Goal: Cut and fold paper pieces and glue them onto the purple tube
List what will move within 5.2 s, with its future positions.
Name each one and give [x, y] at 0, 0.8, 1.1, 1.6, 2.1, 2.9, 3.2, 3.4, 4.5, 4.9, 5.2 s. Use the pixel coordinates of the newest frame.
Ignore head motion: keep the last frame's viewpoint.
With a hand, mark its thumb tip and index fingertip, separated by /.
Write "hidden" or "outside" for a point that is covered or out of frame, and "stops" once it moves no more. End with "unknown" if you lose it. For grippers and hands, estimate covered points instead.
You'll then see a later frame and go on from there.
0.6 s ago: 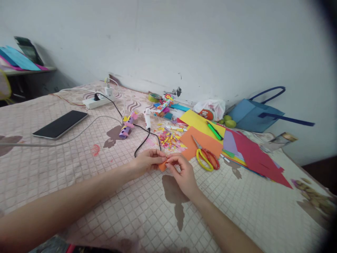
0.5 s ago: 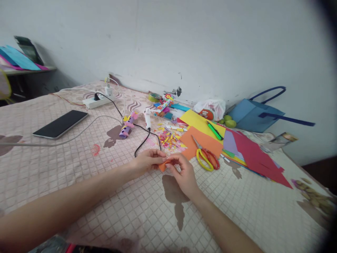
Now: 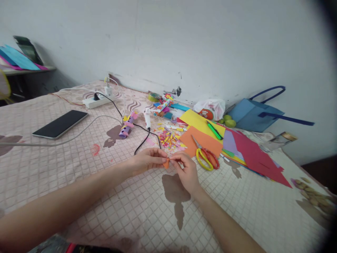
left hand: [168, 160]/[168, 158] [168, 161]/[167, 162] [169, 161]/[167, 163] [167, 162]/[166, 164] [169, 166]/[165, 167] [169, 163]/[161, 170] [171, 166]/[164, 170] [170, 161]/[165, 169] [170, 164]/[172, 162] [171, 167]/[171, 159] [171, 163]/[166, 166]
right hand: [173, 161]/[171, 162] [171, 161]/[170, 163] [170, 162]/[169, 163] [169, 163]/[168, 165] [169, 163]/[169, 166] [166, 167]/[169, 171] [168, 164]/[170, 169] [169, 164]/[170, 168] [171, 162]/[172, 166] stops

